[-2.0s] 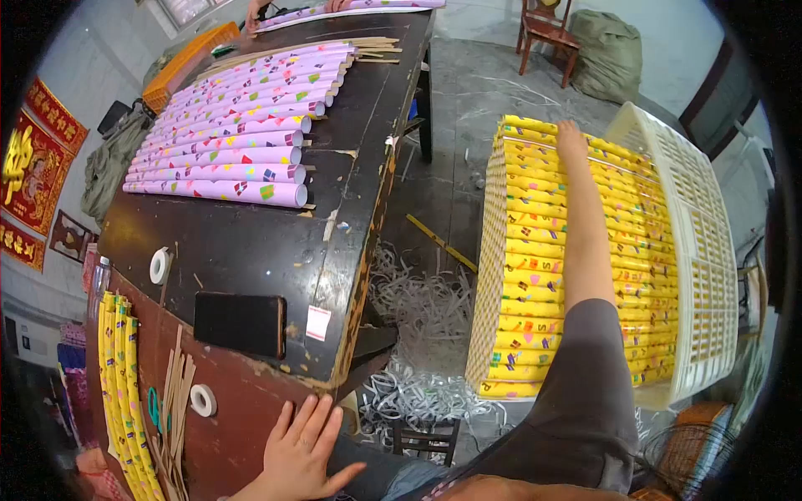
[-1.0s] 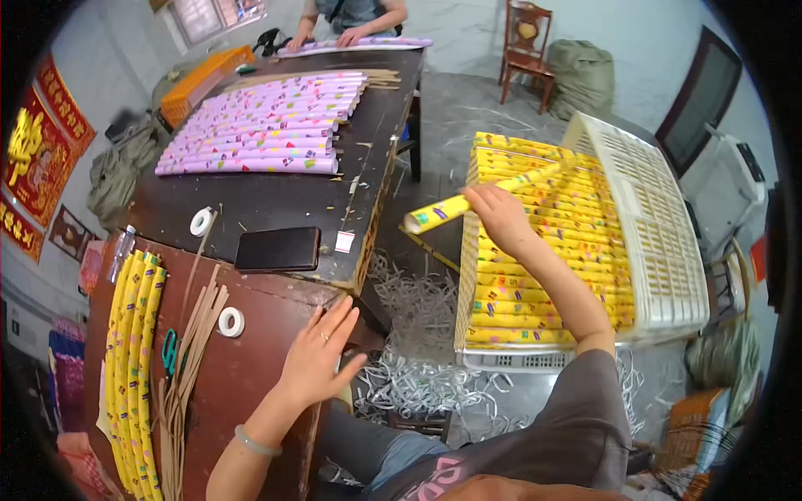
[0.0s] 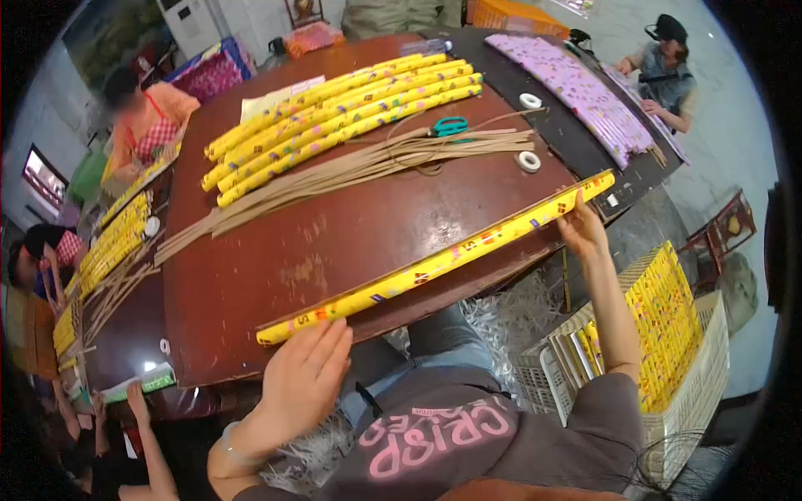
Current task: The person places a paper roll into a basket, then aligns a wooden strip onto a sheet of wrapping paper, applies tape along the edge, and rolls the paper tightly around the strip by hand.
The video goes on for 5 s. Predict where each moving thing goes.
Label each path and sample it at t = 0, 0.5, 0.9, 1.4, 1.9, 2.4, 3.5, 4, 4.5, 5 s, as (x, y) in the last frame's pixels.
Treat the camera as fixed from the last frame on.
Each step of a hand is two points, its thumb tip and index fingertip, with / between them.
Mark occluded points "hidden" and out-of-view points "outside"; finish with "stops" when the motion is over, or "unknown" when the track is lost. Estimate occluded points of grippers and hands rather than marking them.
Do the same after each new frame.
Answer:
yellow patterned wrapping paper roll: (449, 259) (417, 267) (430, 258) (409, 265) (381, 274) (363, 279) (345, 284) (323, 291) stops
white tape roll: (529, 162) (529, 162) (529, 162) (529, 162) (411, 251) (377, 252) (283, 294) (273, 301) stops
left hand: (344, 366)/(350, 335) (347, 304)/(341, 279) (345, 310)/(344, 285) (367, 301)/(362, 276) (354, 305)/(360, 278) (310, 325)/(280, 305) (306, 327)/(282, 311) (295, 333)/(270, 318) stops
right hand: (580, 192)/(566, 187) (554, 213)/(541, 219) (512, 245)/(504, 217) (543, 175)/(537, 155) (425, 261)/(414, 240) (393, 259)/(378, 235) (282, 295)/(287, 296) (260, 306)/(268, 308) stops

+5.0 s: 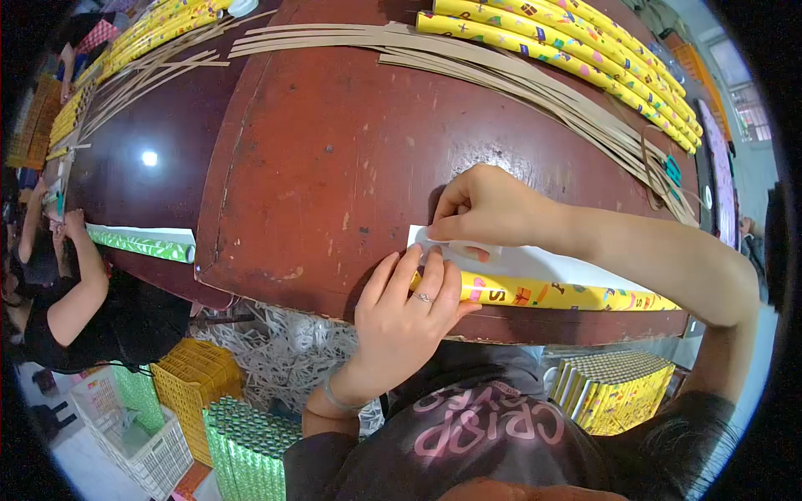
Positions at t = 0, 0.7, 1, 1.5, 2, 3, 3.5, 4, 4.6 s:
yellow patterned wrapping paper roll: (564, 294) (566, 294) (560, 298) (577, 293) (570, 294) (563, 298) (560, 299) (529, 294) (552, 297)
white tape roll: (474, 250) (505, 248) (520, 247) (590, 246) (608, 256) (600, 254) (600, 256) hidden hidden
right hand: (433, 233)/(445, 236) (441, 244)/(463, 233) (477, 263)/(469, 216) (581, 268)/(576, 255) (594, 283)/(592, 258) (588, 285)/(585, 256) (590, 284)/(585, 256) (554, 278)/(546, 256) (550, 277)/(550, 264)

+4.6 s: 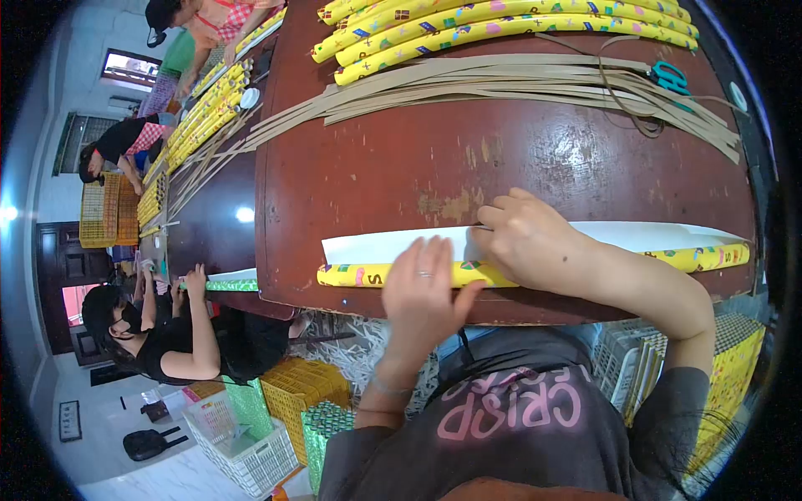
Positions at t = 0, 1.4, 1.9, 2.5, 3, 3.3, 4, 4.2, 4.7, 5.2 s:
yellow patterned wrapping paper roll: (501, 274) (538, 271) (539, 272) (538, 274) (525, 269) (469, 264) (471, 267) (471, 265) (477, 265) (479, 263)
left hand: (473, 280)/(443, 240) (501, 285)/(469, 238) (498, 286)/(464, 241) (498, 288)/(462, 242) (477, 273)/(449, 235) (419, 270)/(399, 237) (560, 272)/(544, 236) (555, 270)/(542, 235) (560, 272)/(552, 237) (559, 276)/(556, 238)
right hand: (491, 255)/(487, 242) (640, 254)/(627, 226) (639, 253)/(621, 221) (639, 256)/(620, 222) (625, 256)/(608, 222) (571, 252)/(555, 226) (562, 248)/(556, 233) (563, 249)/(559, 236) (564, 251)/(555, 230) (637, 247)/(629, 222)

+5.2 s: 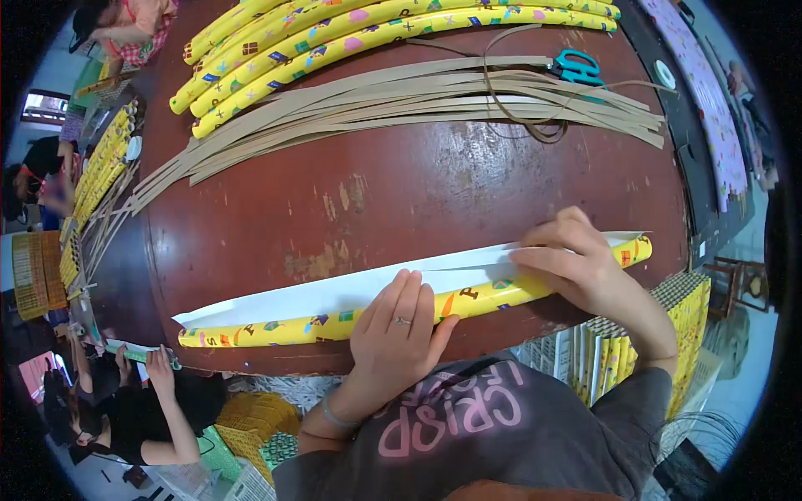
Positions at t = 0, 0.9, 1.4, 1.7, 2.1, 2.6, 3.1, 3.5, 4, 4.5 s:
yellow patterned wrapping paper roll: (351, 322) (378, 313) (379, 310) (380, 311) (377, 315) (356, 319) (374, 320) (364, 321) (365, 316) (369, 313)
white tape roll: (533, 249) (566, 233) (565, 231) (564, 231) hidden hidden hidden hidden (567, 238) (563, 232)
left hand: (445, 317)/(431, 284) (450, 319)/(423, 287) (449, 321)/(423, 287) (447, 321)/(423, 287) (445, 320)/(419, 290) (364, 324)/(351, 295) (499, 304)/(479, 267) (496, 308)/(483, 266) (493, 316)/(475, 271) (497, 316)/(472, 271)
right hand: (533, 277)/(518, 256) (573, 257)/(559, 233) (573, 258)/(557, 232) (574, 259)/(556, 231) (572, 262)/(555, 235) (495, 278)/(482, 259) (499, 276)/(488, 258) (549, 276)/(540, 253) (577, 268)/(561, 243) (575, 263)/(558, 235)

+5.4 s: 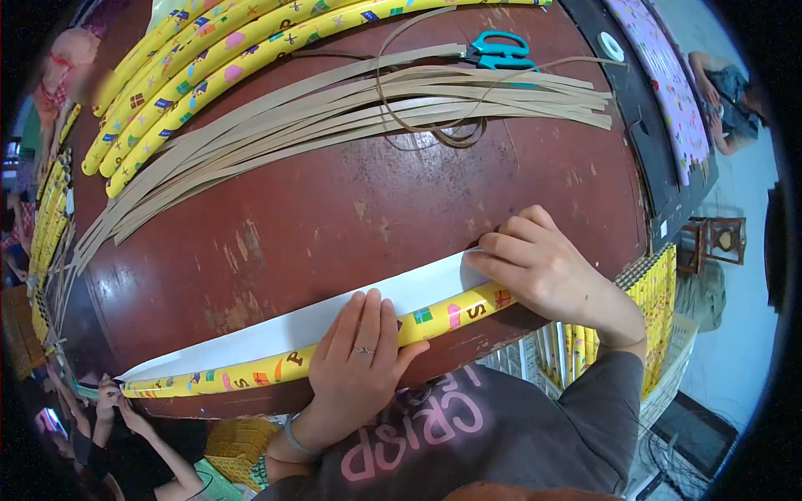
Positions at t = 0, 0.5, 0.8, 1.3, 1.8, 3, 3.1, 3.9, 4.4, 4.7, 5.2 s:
yellow patterned wrapping paper roll: (286, 363) (248, 384) (252, 386) (257, 383) (259, 372) (277, 362) (277, 362) (281, 368) (300, 394) (321, 411) (310, 400)
left hand: (417, 346)/(387, 307) (342, 362)/(323, 332) (385, 354)/(365, 322) (427, 341)/(404, 306) (427, 342)/(405, 311) (425, 347)/(398, 312) (423, 347)/(397, 312) (430, 340)/(415, 307) (495, 329)/(491, 290) (488, 318)/(482, 286) (475, 279)/(467, 269)
right hand: (502, 283)/(476, 256) (429, 313)/(415, 295) (428, 312)/(413, 293) (426, 313)/(414, 296) (490, 299)/(469, 279) (511, 281)/(487, 257) (509, 281)/(485, 257) (504, 286)/(486, 259) (496, 282)/(493, 271) (499, 281)/(493, 275) (501, 291)/(503, 276)

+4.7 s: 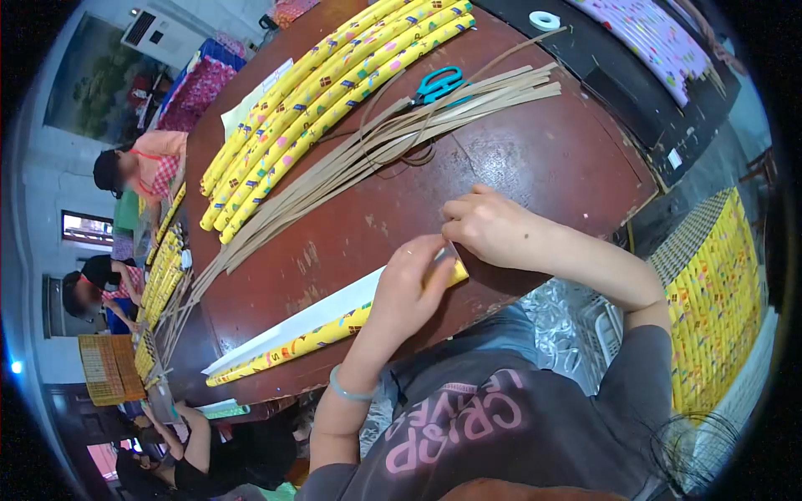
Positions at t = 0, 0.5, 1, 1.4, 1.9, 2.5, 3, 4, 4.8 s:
yellow patterned wrapping paper roll: (328, 332) (329, 333) (325, 332) (319, 334) (315, 336) (295, 346) (325, 338) (358, 326) (324, 344)
white tape roll: hidden (470, 240) (469, 243) (489, 233) (534, 145) (531, 131) stops
left hand: (455, 271)/(444, 247) (443, 246)/(438, 241) (442, 243)/(441, 241) (433, 233)/(433, 231) (433, 231)/(432, 228) (436, 230)/(436, 227) (390, 332)/(379, 304) (328, 358)/(307, 347) (273, 354)/(268, 353)
right hand: (462, 243)/(458, 240) (463, 249)/(454, 235) (456, 246)/(456, 236) (490, 254)/(482, 248) (526, 173)/(516, 125) (451, 287)/(428, 268) (538, 236)/(524, 220) (321, 339)/(305, 331) (272, 345)/(272, 339)

